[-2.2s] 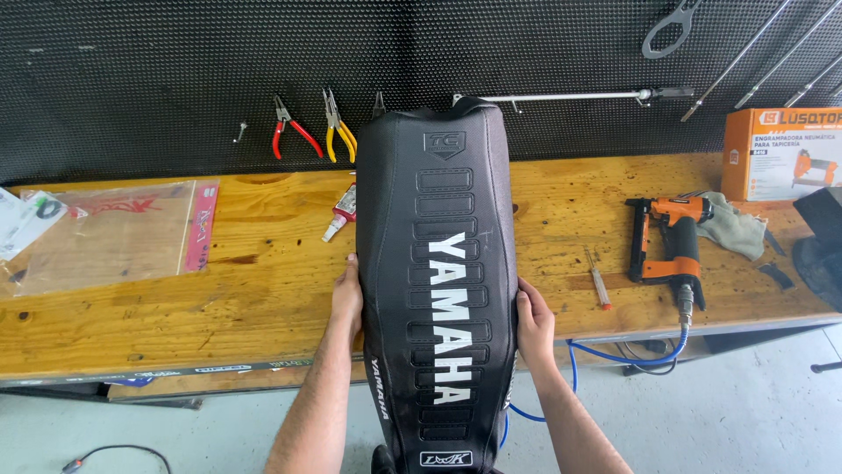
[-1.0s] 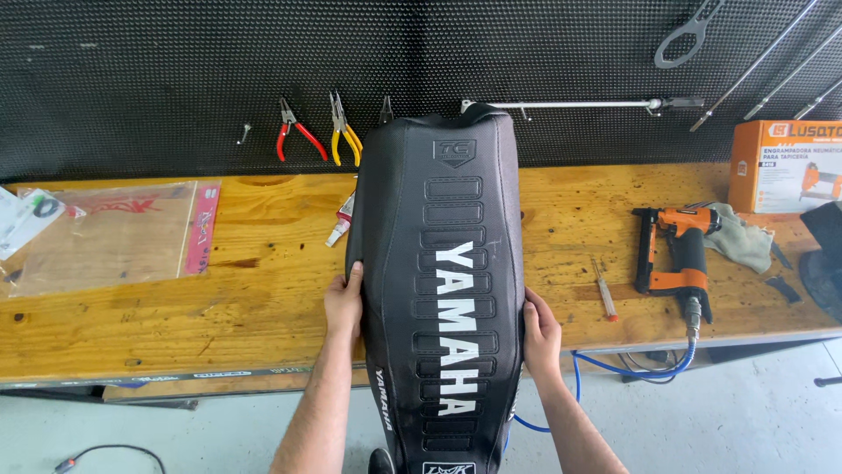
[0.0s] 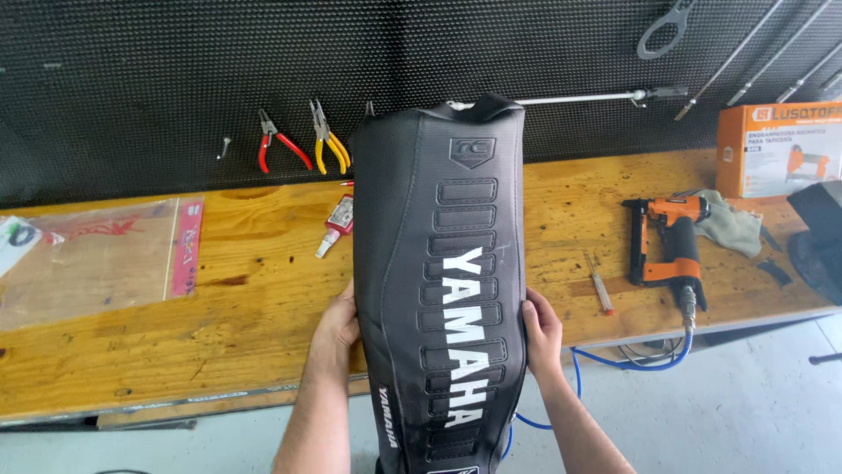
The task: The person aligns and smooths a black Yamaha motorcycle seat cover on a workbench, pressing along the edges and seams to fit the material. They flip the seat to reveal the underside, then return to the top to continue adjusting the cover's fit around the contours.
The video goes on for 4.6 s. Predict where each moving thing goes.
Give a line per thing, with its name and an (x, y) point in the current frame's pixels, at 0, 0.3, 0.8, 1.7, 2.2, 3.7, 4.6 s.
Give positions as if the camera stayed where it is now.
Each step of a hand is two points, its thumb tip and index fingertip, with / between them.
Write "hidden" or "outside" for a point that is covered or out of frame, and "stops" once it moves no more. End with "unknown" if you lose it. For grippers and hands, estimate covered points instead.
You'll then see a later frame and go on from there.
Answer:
left hand: (363, 253)/(365, 275) (361, 255)/(369, 274) (325, 276)/(356, 290) (351, 272)/(365, 288) (354, 272)/(370, 291) (354, 270)/(368, 293) (359, 275)/(383, 293)
right hand: (527, 303)/(524, 289) (526, 300)/(523, 287) (527, 302)/(523, 289) (498, 266)/(516, 255) (518, 259)/(511, 260) (521, 254)/(507, 276) (505, 393)/(518, 375)

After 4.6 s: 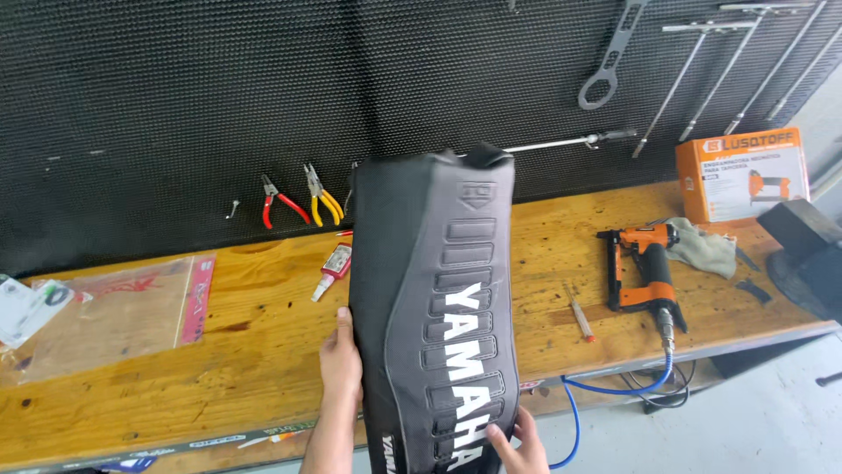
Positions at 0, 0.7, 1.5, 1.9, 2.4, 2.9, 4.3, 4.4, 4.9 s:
black Yamaha motorcycle seat with cover: (437, 323) (385, 320) (380, 336) (359, 345) (344, 356) (345, 362) (383, 333) (385, 335) (393, 323)
orange pneumatic staple gun: (645, 270) (645, 270) (648, 264) (679, 257) (567, 399) (475, 401) (680, 298) (672, 294) (665, 285)
left hand: (341, 310)/(366, 327) (483, 338)/(443, 341) (470, 403)/(453, 391) (466, 399)/(446, 395) (463, 402)/(441, 388) (457, 411)/(444, 396) (438, 405)/(405, 388) (434, 408)/(407, 395) (425, 408)/(386, 394)
right hand: (493, 425)/(509, 408) (449, 328)/(417, 338) (646, 273)/(690, 263) (674, 283)/(690, 291) (550, 396)/(575, 433) (409, 382)/(443, 406) (698, 255)/(676, 276) (693, 253)/(671, 275) (694, 268)/(709, 302)

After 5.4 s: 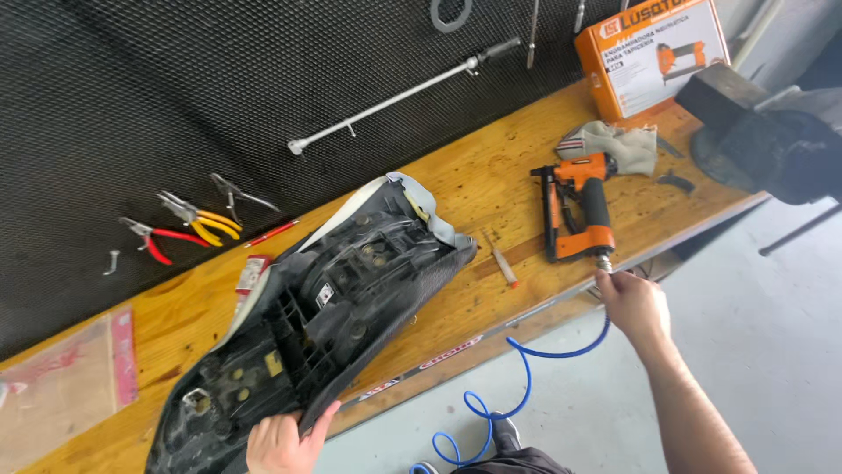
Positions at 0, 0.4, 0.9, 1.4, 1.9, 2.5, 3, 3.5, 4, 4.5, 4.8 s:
black Yamaha motorcycle seat with cover: (300, 340) (307, 327) (317, 322) (343, 400) (357, 430) (355, 441) (351, 398) (329, 350) (329, 335) (342, 335) (350, 331)
left hand: (338, 407)/(300, 436) (281, 394)/(222, 457) (222, 472)/(256, 444) outside outside (272, 415)/(220, 392) (267, 344)/(235, 334) (263, 311)/(242, 308) (245, 279)/(236, 276) (252, 268)/(275, 277) (259, 260)/(279, 271)
right hand: (600, 274)/(609, 296) (600, 268)/(612, 270) (453, 359)/(432, 357) (449, 438)/(443, 447) outside/(455, 459) (468, 471)/(477, 449) (451, 433)/(460, 399) (253, 292)/(195, 218) (241, 268)/(236, 197) (233, 262)/(222, 207) (237, 257)/(234, 215)

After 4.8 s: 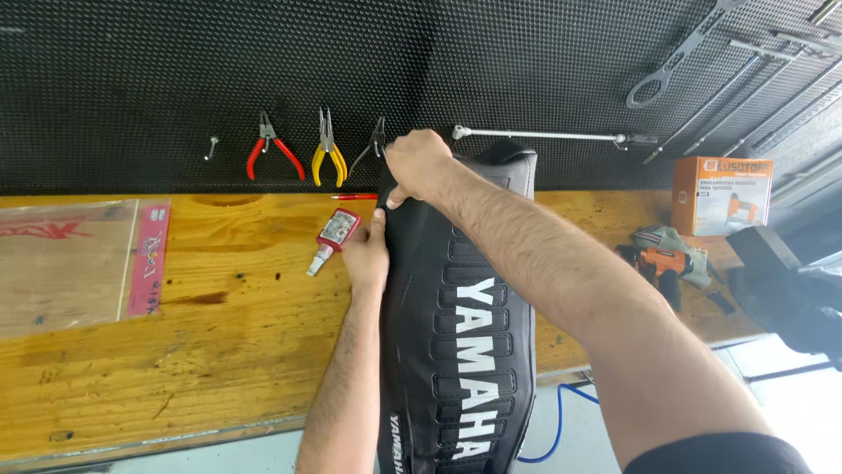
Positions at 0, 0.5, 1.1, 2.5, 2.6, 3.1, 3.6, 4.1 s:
left hand: (379, 217)/(383, 236) (375, 203)/(382, 232) (375, 221)/(349, 224) (414, 349)/(389, 359) (411, 350)/(392, 364) (408, 354)/(393, 367) (402, 414)/(380, 427) (393, 433)/(394, 438)
right hand: (388, 206)/(401, 164) (381, 170)/(403, 169) (367, 173)/(383, 153) (518, 343)/(532, 355) (518, 345)/(535, 358) (519, 344)/(543, 356) (513, 411)/(520, 403) (492, 458)/(491, 451)

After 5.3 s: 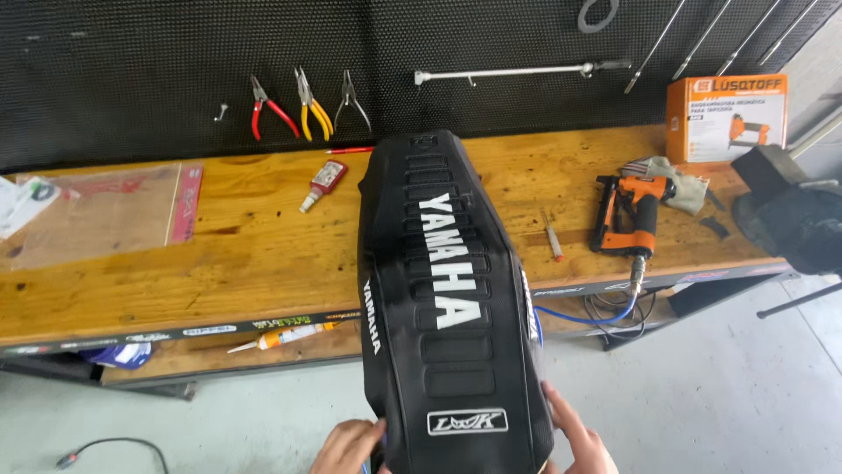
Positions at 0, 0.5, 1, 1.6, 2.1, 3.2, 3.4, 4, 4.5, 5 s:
left hand: (390, 456)/(385, 420) (369, 428)/(389, 419) (402, 370)/(391, 397) (407, 451)/(383, 437) (402, 448)/(377, 457) outside/(420, 458) outside/(423, 446) (402, 449)/(391, 452) outside/(386, 472) outside
right hand: (533, 450)/(546, 379) (533, 462)/(521, 429) (509, 441)/(521, 422) (489, 471)/(492, 393) outside/(527, 439) outside/(524, 452) (527, 460)/(514, 445) outside/(507, 446) outside/(515, 459) (505, 470)/(517, 466)

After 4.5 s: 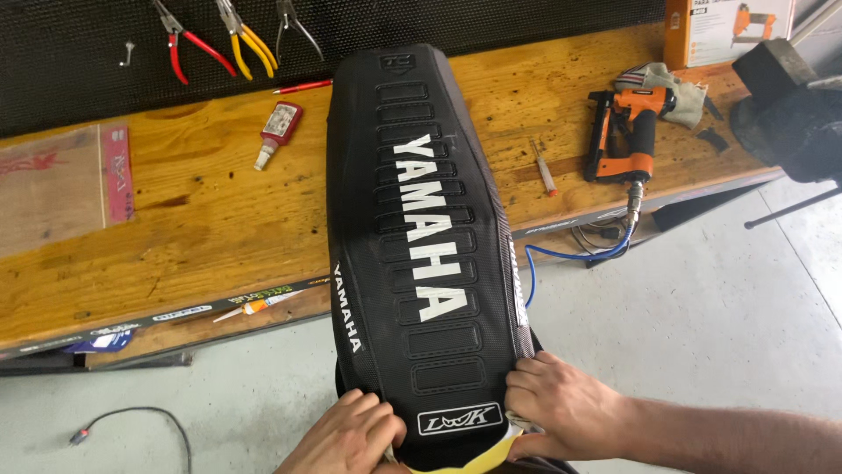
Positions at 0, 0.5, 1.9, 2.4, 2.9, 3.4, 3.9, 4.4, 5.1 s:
black Yamaha motorcycle seat with cover: (424, 250) (418, 254) (408, 222) stops
left hand: (421, 462)/(392, 445) (402, 451)/(388, 460) (392, 402)/(385, 401) (394, 407)/(384, 398) (436, 421)/(383, 404) (432, 407)/(383, 407) stops
right hand: (500, 457)/(524, 415) (514, 428)/(526, 421) (514, 350)/(518, 368) (502, 354)/(512, 366) (479, 415)/(510, 367) (475, 403)/(511, 377) (485, 413)/(512, 376) (489, 384)/(511, 380) (495, 373)/(508, 377)

